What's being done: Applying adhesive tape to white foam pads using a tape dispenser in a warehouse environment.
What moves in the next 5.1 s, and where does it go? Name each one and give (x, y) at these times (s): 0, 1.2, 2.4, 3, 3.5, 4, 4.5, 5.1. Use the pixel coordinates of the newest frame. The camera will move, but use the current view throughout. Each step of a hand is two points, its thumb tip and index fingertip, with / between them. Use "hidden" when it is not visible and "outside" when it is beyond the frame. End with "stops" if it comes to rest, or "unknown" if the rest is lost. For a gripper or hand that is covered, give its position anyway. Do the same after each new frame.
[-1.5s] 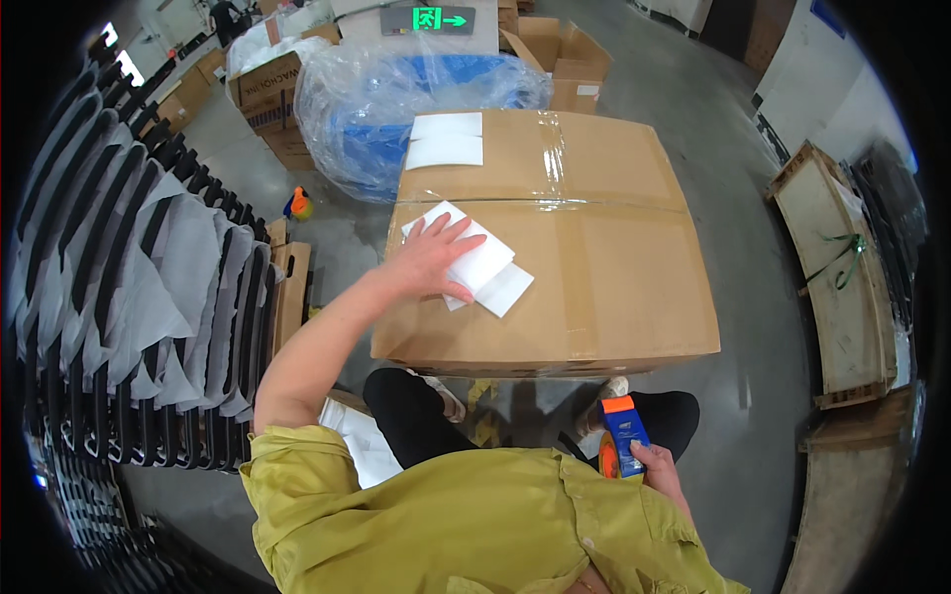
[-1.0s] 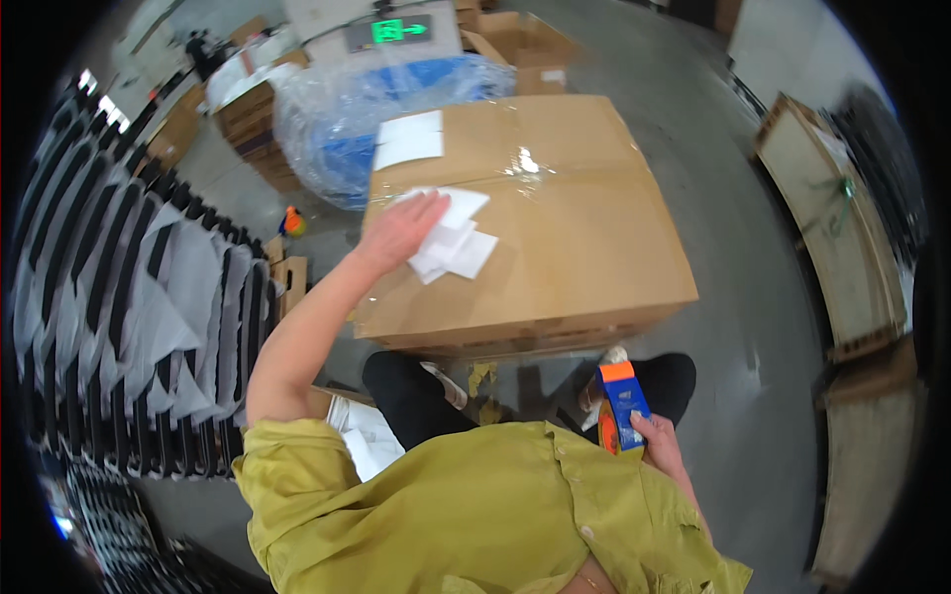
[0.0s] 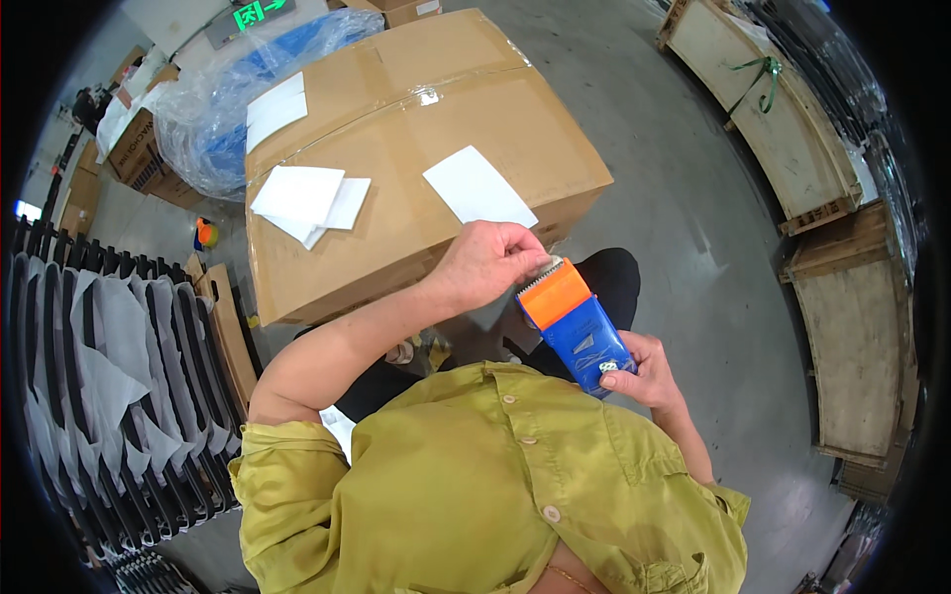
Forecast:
blue and orange tape dispenser: (575, 327) (558, 303) (569, 321) (559, 315) (556, 311) (555, 315) (544, 316) (570, 313)
white foam pad: (480, 193) (476, 219) (244, 130) (294, 144) (290, 146) (288, 146) (276, 147) (276, 147)
white foam pad: (297, 196) (297, 196) (297, 196) (297, 196) (297, 196) (297, 196) (297, 198) (444, 172)
left hand: (547, 260)/(538, 264) (485, 228)/(503, 243) (243, 171)/(216, 144) (299, 159)/(285, 144) (293, 164)/(276, 160) (284, 171)/(275, 164) (352, 227)/(318, 197) (483, 206)/(478, 173)
right hand: (600, 381)/(593, 358) (581, 324)/(571, 315) (588, 314)/(572, 323) (575, 312)/(566, 325) (570, 314)/(564, 326) (570, 317)/(561, 328) (561, 320)/(550, 328) (594, 334)/(579, 327)

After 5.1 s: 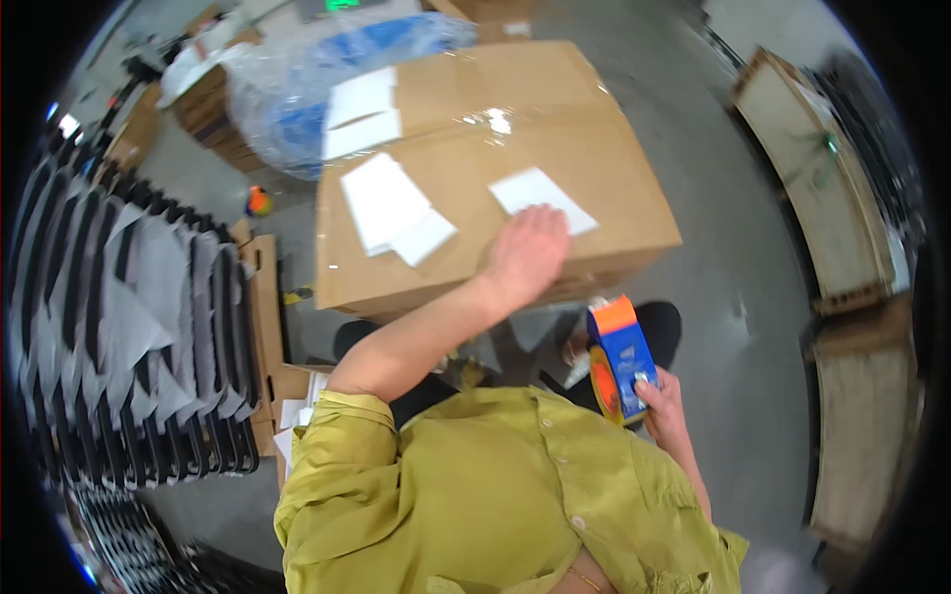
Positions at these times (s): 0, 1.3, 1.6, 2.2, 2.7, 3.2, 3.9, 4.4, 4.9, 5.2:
blue and orange tape dispenser: (621, 358) (617, 383) (616, 388) (635, 376) (617, 296) (611, 314) (618, 368) (612, 372) (608, 367) (607, 364)
white foam pad: (542, 203) (543, 216) (543, 216) (543, 216) (544, 214) (547, 227) (538, 218) (529, 223) (642, 415) (244, 156)
left hand: (564, 241)/(565, 210) (592, 321)/(596, 333) (594, 316)/(596, 334) (561, 236)/(557, 240) (535, 189)/(531, 179) (503, 267)/(518, 293) (556, 246)/(560, 248) (546, 245)/(543, 247) (579, 352)/(601, 341) (284, 173)/(279, 156)
right hand: (640, 382)/(624, 372) (635, 439)/(627, 408) (633, 443)/(628, 408) (656, 423)/(647, 403) (640, 310)/(620, 309) (633, 328)/(617, 326) (638, 410)/(628, 397) (629, 420)/(625, 404) (637, 349)/(621, 351) (625, 359)/(612, 366)

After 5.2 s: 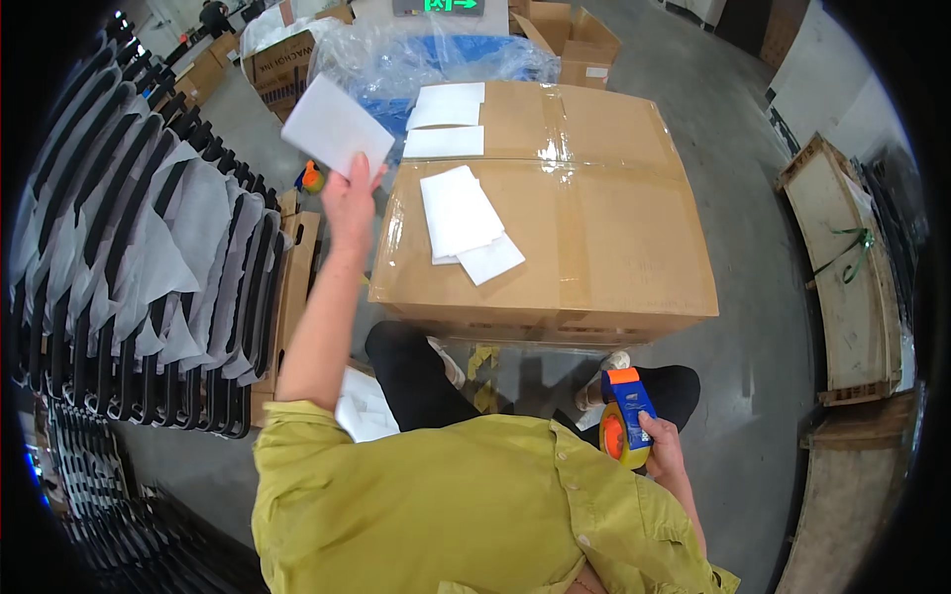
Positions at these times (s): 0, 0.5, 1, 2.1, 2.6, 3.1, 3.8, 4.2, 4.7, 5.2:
blue and orange tape dispenser: (627, 416) (635, 415) (629, 414) (623, 417) (618, 421) (618, 421) (634, 410) (623, 420) (666, 436) (639, 419)
white foam pad: (337, 129) (474, 160) (425, 172) (444, 174) stops
white foam pad: (462, 209) (462, 209) (462, 209) (462, 209) (577, 221) (624, 213) (540, 241) (541, 251) (530, 259) (534, 264)
left hand: (372, 159)/(370, 141) (496, 169)/(502, 161) (394, 188)/(398, 162) (451, 195)/(427, 170) (581, 299)/(581, 242) (638, 251)/(634, 242) (550, 285)/(559, 276) (575, 332)/(573, 306) (533, 317)/(540, 276) (619, 380)/(616, 371)
right hand: (645, 414)/(631, 418) (647, 427)/(634, 426) (646, 421)/(631, 424) (633, 434)/(622, 435) (625, 435)/(614, 435) (625, 440)/(615, 436) (647, 451)/(637, 428) (641, 464)/(632, 443) (698, 465)/(679, 435) (664, 466)/(644, 436)

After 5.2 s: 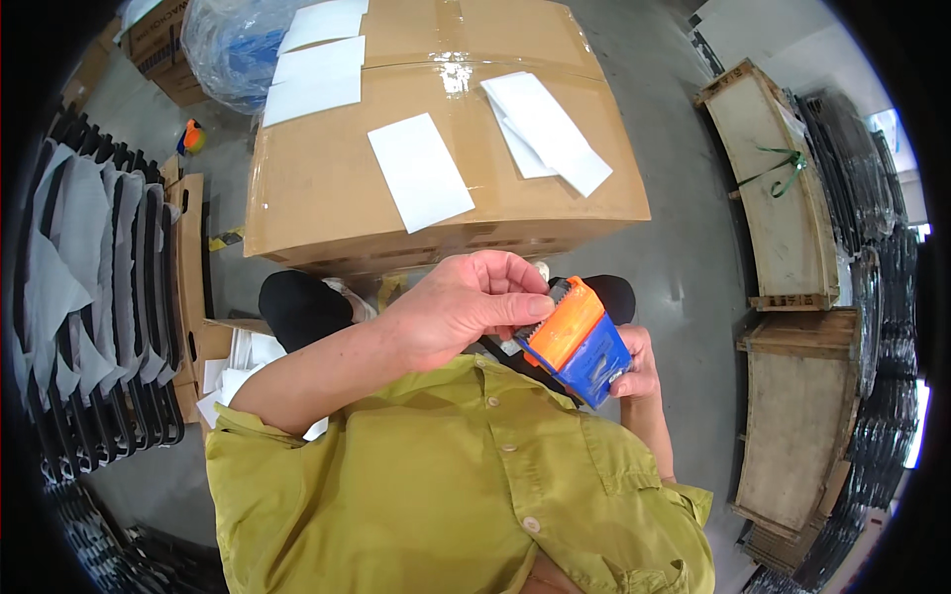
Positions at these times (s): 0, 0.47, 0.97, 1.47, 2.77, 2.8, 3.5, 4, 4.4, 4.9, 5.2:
blue and orange tape dispenser: (575, 342) (541, 324) (493, 332) (483, 289) (520, 293) (521, 291) (541, 323) (536, 327) (534, 325) (550, 325) (557, 320)
white foam pad: (421, 172) (421, 172) (421, 172) (425, 174) (620, 433) (613, 448) (310, 138) (312, 135) (304, 135) stops
white foam pad: (536, 119) (536, 119) (536, 119) (536, 119) (536, 119) (536, 119) (536, 119) (536, 119) (529, 116) (487, 75) (449, 169)
left hand: (547, 304)/(541, 291) (495, 259)/(497, 269) (416, 143)/(412, 148) (408, 133)/(400, 122) (530, 354)/(538, 350) (541, 393)/(556, 393) (290, 168)/(276, 144) (291, 157)/(277, 130) (567, 168)/(541, 134) (496, 156)/(520, 116) (452, 222)/(467, 192)
right hand: (613, 393)/(583, 359) (577, 383)/(556, 352) (522, 381)/(508, 362) (509, 310)/(490, 307) (543, 297)/(521, 303) (544, 287)/(522, 294) (556, 323)/(541, 328) (553, 329)/(537, 332) (545, 337)/(531, 338) (567, 344)/(548, 341) (578, 351)/(559, 340)

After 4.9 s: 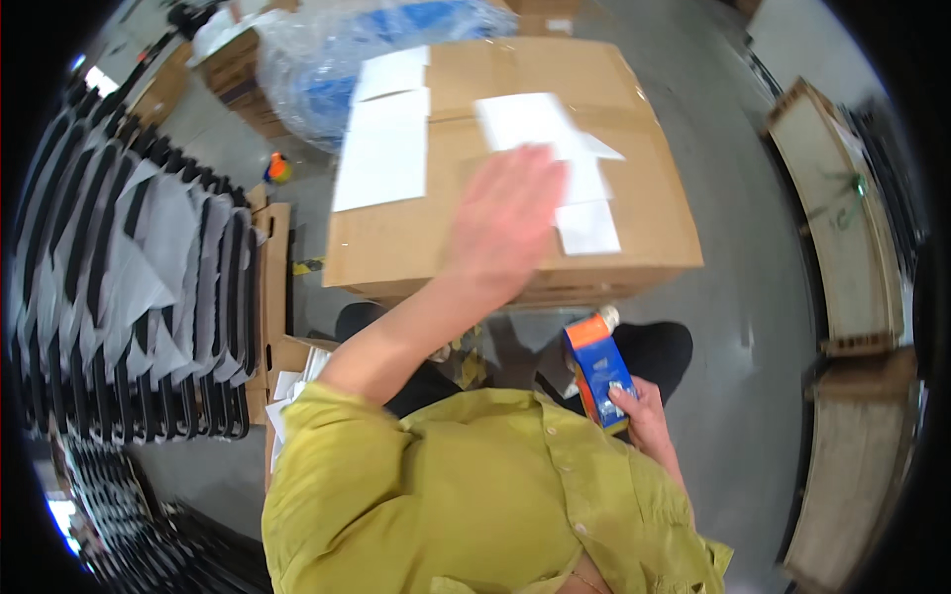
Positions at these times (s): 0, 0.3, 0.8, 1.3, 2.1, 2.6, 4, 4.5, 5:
blue and orange tape dispenser: (600, 370) (605, 365) (609, 380) (585, 382) (568, 343) (562, 339) (592, 364) stops
white foam pad: (523, 137) (504, 221) (493, 223) (488, 233) (488, 233) (483, 241) (383, 239) (375, 231) (367, 231)
left hand: (541, 210)/(560, 172) (511, 269)/(524, 241) (533, 285)/(529, 249) (554, 322)/(558, 329) (493, 202)/(484, 200) (456, 280)/(476, 294) (366, 263)/(351, 229) (374, 256)/(349, 226) (573, 185)/(557, 151)
right hand: (613, 389)/(599, 385) (621, 395)/(607, 385) (626, 430)/(616, 406) (605, 438)/(600, 405) (588, 376)/(582, 370) (582, 362)/(572, 355) (611, 362)/(598, 364) (603, 375)/(590, 374) (606, 380)/(593, 379)

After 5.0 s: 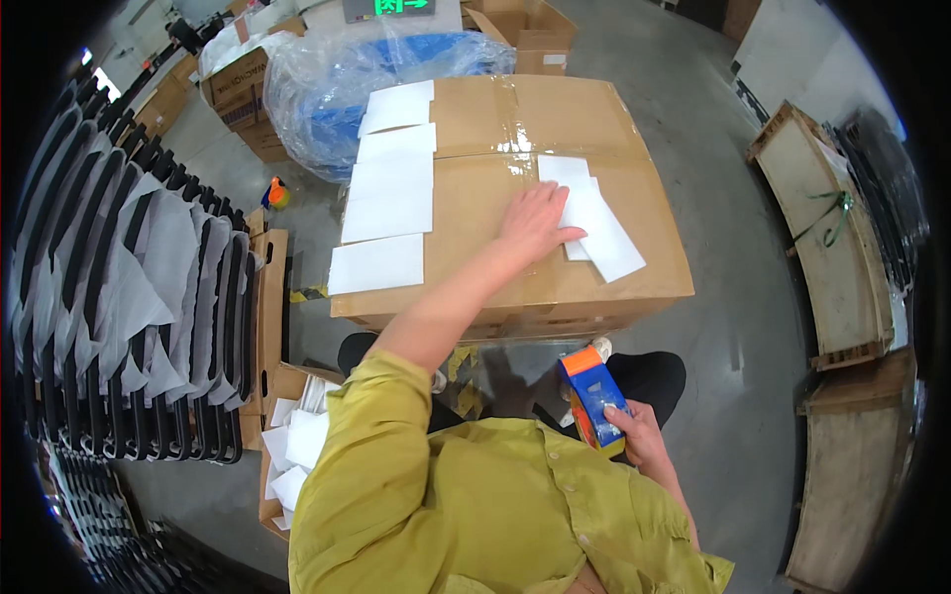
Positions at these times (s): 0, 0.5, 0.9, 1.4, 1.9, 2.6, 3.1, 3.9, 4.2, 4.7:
blue and orange tape dispenser: (594, 398) (614, 411) (611, 407) (581, 403) (540, 402) (535, 399) (537, 409) (577, 418) (622, 411) (636, 410)
white foam pad: (565, 187) (542, 219) (515, 276) (515, 276) (515, 276) (507, 293) (495, 260) (643, 361) (498, 96) (457, 82)
left hand: (578, 225)/(563, 192) (526, 268)/(547, 228) (564, 334)/(563, 331) (557, 334)/(554, 347) (514, 241)/(507, 237) (446, 300)/(454, 322) (507, 287)/(508, 285) (563, 367)/(587, 337) (452, 124)/(453, 83) (444, 89)/(444, 71)
right hand: (608, 410)/(595, 409) (628, 426)/(616, 421) (629, 455)/(620, 431) (600, 457)/(592, 432) (553, 441)/(542, 430) (549, 423)/(535, 422) (548, 454)/(544, 440) (598, 407)/(580, 410) (645, 407)/(629, 409) (658, 420)/(641, 424)

